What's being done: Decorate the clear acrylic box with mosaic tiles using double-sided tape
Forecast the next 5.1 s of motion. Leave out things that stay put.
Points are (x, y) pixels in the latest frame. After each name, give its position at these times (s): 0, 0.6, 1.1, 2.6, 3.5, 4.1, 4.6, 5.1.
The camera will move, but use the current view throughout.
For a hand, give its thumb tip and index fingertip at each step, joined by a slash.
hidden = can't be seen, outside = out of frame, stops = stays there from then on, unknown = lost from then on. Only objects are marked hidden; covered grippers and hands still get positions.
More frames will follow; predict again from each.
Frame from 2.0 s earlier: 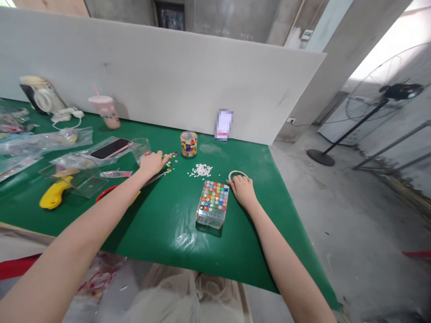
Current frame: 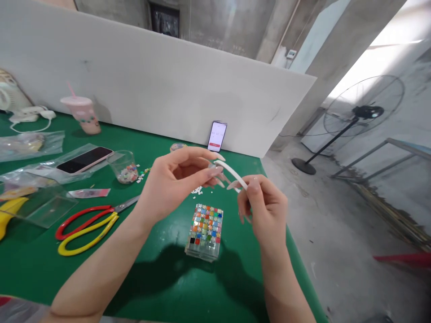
thin white double-sided tape roll: (232, 177) (245, 179) (240, 174) (247, 210) (240, 210) (230, 203) (249, 178) (229, 189)
small grey-blue mosaic tile: (213, 166) (220, 194) (219, 190) (213, 190) (218, 200) (212, 186) hidden hidden
left hand: (219, 170)/(218, 161) (228, 199)/(237, 156) (230, 195)/(228, 148) (222, 207)/(224, 189) (226, 198)/(231, 171) (220, 182)/(223, 157) unknown
right hand: (249, 179)/(235, 192) (255, 184)/(244, 193) (260, 189)/(243, 197) (270, 225)/(258, 220) (254, 228)/(242, 230) (242, 219)/(231, 233) (239, 189)/(231, 197) (221, 187)/(211, 186)

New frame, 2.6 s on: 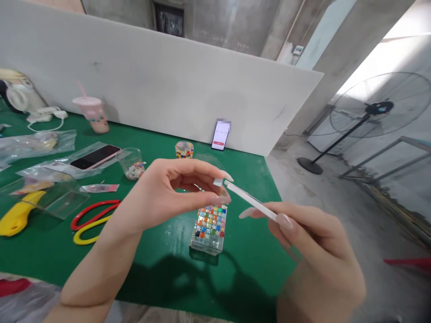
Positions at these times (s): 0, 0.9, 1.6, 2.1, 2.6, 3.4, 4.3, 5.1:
thin white double-sided tape roll: (251, 201) (244, 201) (235, 194) (253, 174) (233, 184) hidden (227, 191) (227, 191)
small grey-blue mosaic tile: (218, 182) (223, 192) (217, 178) hidden hidden (238, 202) (249, 198) (245, 197)
left hand: (227, 198)/(229, 181) (231, 190)/(236, 165) (225, 174)/(228, 150) unknown
right hand: (273, 216)/(262, 211) (258, 219)/(246, 219) (246, 211)/(235, 224) (243, 184)/(235, 192) (225, 182)/(215, 182) (239, 194)/(226, 189) (255, 195)/(242, 194) (248, 193)/(237, 189)

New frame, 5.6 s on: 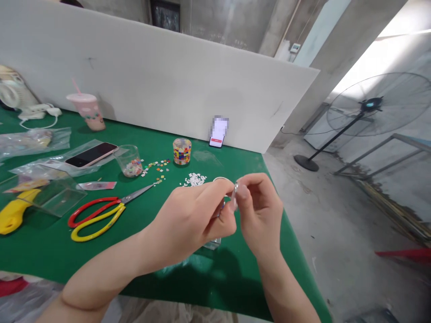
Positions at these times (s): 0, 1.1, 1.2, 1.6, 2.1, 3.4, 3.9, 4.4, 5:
small grey-blue mosaic tile: (236, 188) (248, 220) (250, 222) (251, 217) (250, 217) (246, 210) (257, 208) (220, 222) (201, 229)
left hand: (221, 198)/(226, 205) (246, 221)/(227, 233) (251, 221)/(227, 232) (246, 215)/(229, 227) (250, 219)/(232, 230) (231, 219)/(235, 230) (223, 197)/(219, 211) (193, 169)/(200, 165) (195, 175)/(201, 177)
right hand: (232, 185)/(234, 192) (249, 207)/(258, 247) (251, 209)/(259, 248) (251, 201)/(255, 245) (254, 202)/(259, 245) (243, 201)/(247, 231) (263, 188)/(254, 236) (226, 198)/(241, 225) (207, 228)/(217, 238)

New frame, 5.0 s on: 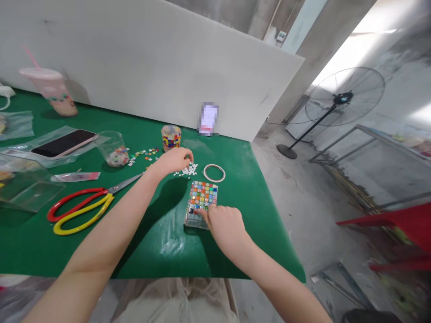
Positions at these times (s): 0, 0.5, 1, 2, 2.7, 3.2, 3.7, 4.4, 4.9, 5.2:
clear acrylic box with mosaic tiles: (200, 204) (204, 205) (207, 203) (206, 204) (205, 202) (205, 201) (204, 201) (202, 209) (200, 211) (200, 213)
left hand: (186, 161)/(192, 164) (199, 178)/(202, 177) (209, 219)/(214, 205) (202, 207)/(202, 205) (207, 212)/(199, 209) (207, 212)/(198, 211) (212, 203)/(201, 176) (200, 212)/(186, 178) (204, 232)/(190, 184) (209, 239)/(190, 186)
right hand: (201, 211)/(211, 219) (205, 227)/(221, 228) (200, 245)/(208, 225) (215, 228)/(217, 212) (198, 228)/(213, 185) (198, 226)/(212, 186) (195, 229)/(220, 182) (197, 234)/(217, 192) (196, 238)/(215, 194) (197, 235)/(214, 196)

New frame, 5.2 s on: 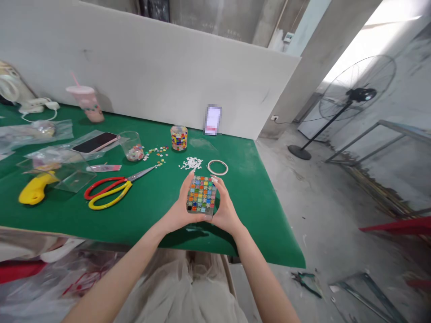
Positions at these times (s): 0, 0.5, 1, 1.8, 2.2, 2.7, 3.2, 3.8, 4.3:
clear acrylic box with mosaic tiles: (201, 196) (201, 197) (201, 195) (196, 181) stops
thin white double-sided tape roll: (218, 167) (218, 167) (218, 167) (218, 167) (217, 167) (222, 169) (225, 127) (223, 136) (222, 142)
left hand: (207, 216)/(192, 173) (208, 214)/(193, 175) (209, 207)/(194, 175) (162, 163)/(160, 158) (164, 165)/(162, 160) (168, 138)/(168, 143) (208, 127)/(212, 108) (195, 121)/(198, 107) (199, 116)/(213, 125)
right hand: (199, 216)/(212, 180) (199, 215)/(211, 182) (196, 217)/(212, 182) (204, 190)/(216, 165) (220, 172)/(223, 163) (215, 171)/(217, 169) (225, 136)/(227, 138) (228, 147)/(226, 143) (233, 149)/(228, 148)

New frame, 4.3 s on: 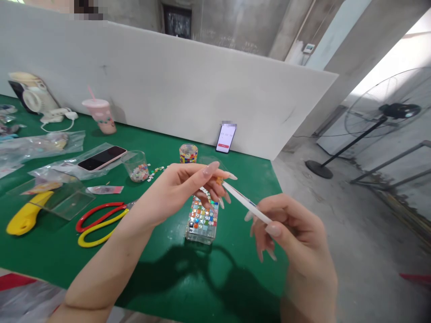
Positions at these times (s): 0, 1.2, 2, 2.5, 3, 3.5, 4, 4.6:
thin white double-sided tape roll: (246, 203) (246, 205) (241, 200) (246, 186) (221, 191) stops
small orange mosaic tile: (220, 180) (223, 190) hidden hidden (242, 229) (245, 221) (257, 229) (251, 227)
left hand: (217, 167)/(235, 180) (227, 188)/(232, 194) (226, 177)/(228, 146) (201, 153)/(205, 139) (241, 209)/(240, 179) (254, 214)/(224, 199) (243, 238)/(244, 247) (241, 239)/(246, 235)
right hand: (265, 222)/(255, 216) (259, 220)/(253, 221) (247, 215)/(245, 213) (243, 193)/(241, 199) (243, 219)/(228, 193) (242, 223)/(233, 217) (259, 227)/(250, 224) (254, 221)/(242, 229)

